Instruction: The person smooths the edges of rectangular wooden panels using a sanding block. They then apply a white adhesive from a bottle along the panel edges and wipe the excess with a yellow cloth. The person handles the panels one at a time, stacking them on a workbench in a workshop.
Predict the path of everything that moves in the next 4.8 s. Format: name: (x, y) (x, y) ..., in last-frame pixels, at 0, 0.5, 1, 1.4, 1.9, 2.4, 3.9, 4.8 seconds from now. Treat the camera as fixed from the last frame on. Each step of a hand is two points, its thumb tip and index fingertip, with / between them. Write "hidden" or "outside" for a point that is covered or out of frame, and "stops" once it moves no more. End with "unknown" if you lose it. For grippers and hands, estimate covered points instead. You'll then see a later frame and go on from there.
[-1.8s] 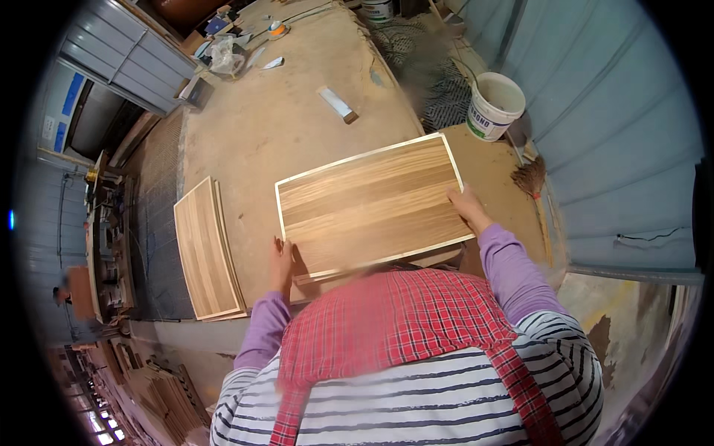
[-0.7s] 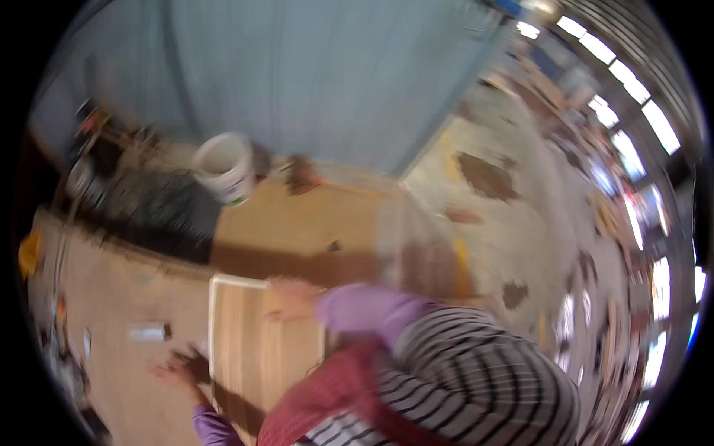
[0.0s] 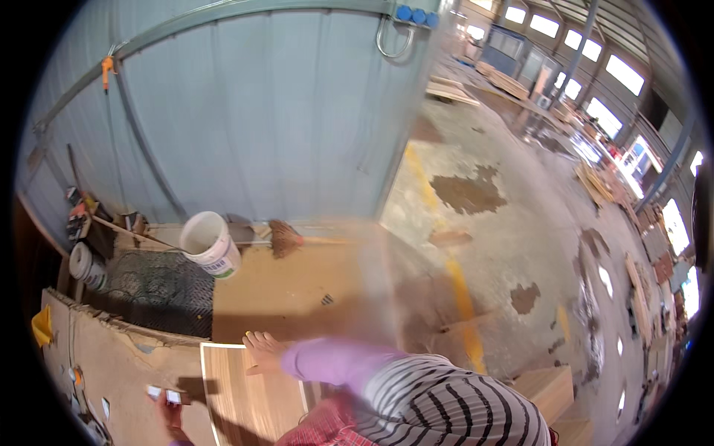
sanding block: (167, 396) (249, 389) (270, 364) (282, 351) (293, 327) (299, 336) (292, 335) (256, 339)
rectangular wooden panel: (254, 401) (254, 401) (254, 401) (254, 401) (254, 401) (254, 401) (268, 427) (272, 430)
left hand: (159, 389)/(158, 383) (263, 381)/(231, 391) (281, 348)/(239, 370) (239, 354)/(237, 346) (239, 368)/(227, 371) (219, 366)/(204, 368) (221, 363)/(199, 366) (221, 366)/(208, 371)
right hand: (247, 374)/(243, 340) (272, 379)/(266, 380) (298, 372)/(268, 357) (273, 337)/(277, 358) (289, 333)/(278, 318) (314, 342)/(292, 321) (304, 339)/(283, 320) (270, 343)/(249, 324)

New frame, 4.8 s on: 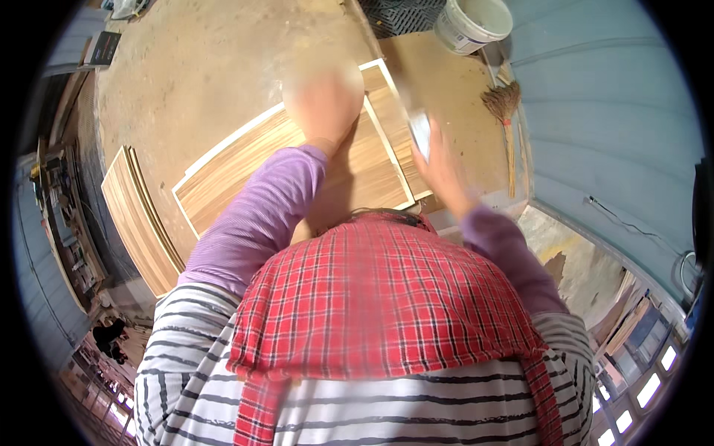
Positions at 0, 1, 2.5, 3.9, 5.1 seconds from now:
sanding block: (421, 135) (438, 183) (428, 179) (446, 71) (453, 154)
rectangular wooden panel: (292, 178) (282, 183) (271, 166) (308, 145) (313, 128)
rectangular wooden panel: (310, 165) (306, 168) (289, 152) (294, 154) (317, 144)
rectangular wooden panel: hidden (318, 162) (318, 162) (281, 166) (321, 161)
left hand: (356, 88)/(337, 72) (371, 91)/(343, 67) (201, 228)/(192, 234) (250, 177)/(231, 178) (265, 168)/(263, 159)
right hand: (415, 148)/(433, 115) (431, 195)/(451, 164) (420, 181)/(427, 154) (440, 69)/(433, 65) (447, 146)/(446, 135)

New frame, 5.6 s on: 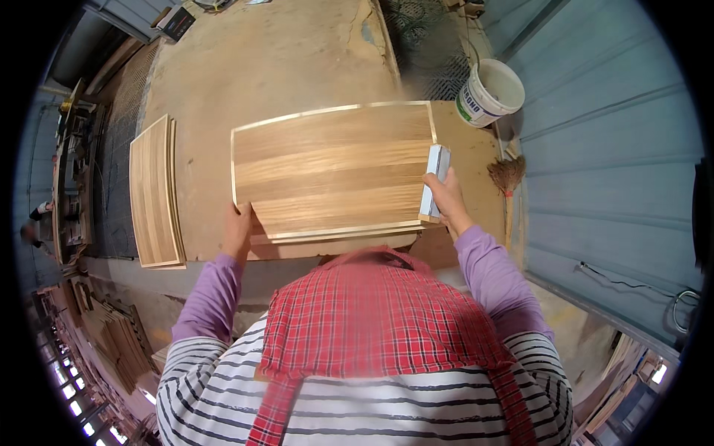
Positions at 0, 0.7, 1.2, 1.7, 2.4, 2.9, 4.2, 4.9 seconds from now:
sanding block: (434, 183) (437, 229) (418, 144) (434, 242) (438, 228) (420, 172) (444, 236) (423, 193)
rectangular wooden panel: (332, 168) (325, 186) (324, 188) (324, 188) (314, 187) (315, 182) (315, 187) (295, 175)
rectangular wooden panel: (332, 175) hidden hidden hidden (337, 184) (337, 184) (334, 184) (318, 175)
left hand: (247, 203)/(243, 203) (374, 122)/(366, 109) (384, 129)/(379, 122) (379, 123)/(372, 119) (386, 133)/(368, 110) (386, 139)/(372, 119) (405, 196)/(415, 188) (393, 216)/(401, 200)
right hand: (424, 176)/(432, 170) (430, 226)/(447, 208) (408, 150)/(427, 142) (428, 248)/(445, 232) (432, 234)/(450, 216) (413, 179)/(432, 162) (438, 237)/(458, 222) (417, 201)/(434, 182)

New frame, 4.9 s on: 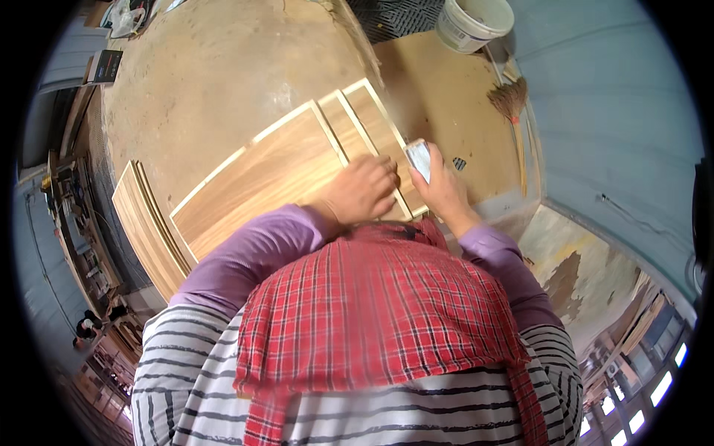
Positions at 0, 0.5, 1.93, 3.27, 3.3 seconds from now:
sanding block: (421, 161) (380, 87) (434, 181) stops
rectangular wooden panel: (271, 192) (271, 192) (292, 184) (308, 168) (308, 168)
rectangular wooden panel: (297, 182) (297, 182) (299, 175) (316, 163) (316, 163)
left hand: (391, 199)/(397, 178) (386, 191)/(397, 177) (216, 231)/(209, 226) (370, 145)/(357, 111) (370, 147)/(357, 113)
right hand: (415, 171)/(431, 144) (375, 99)/(394, 83) (425, 170)/(429, 157) (434, 197)/(439, 168) (435, 198)/(439, 169)

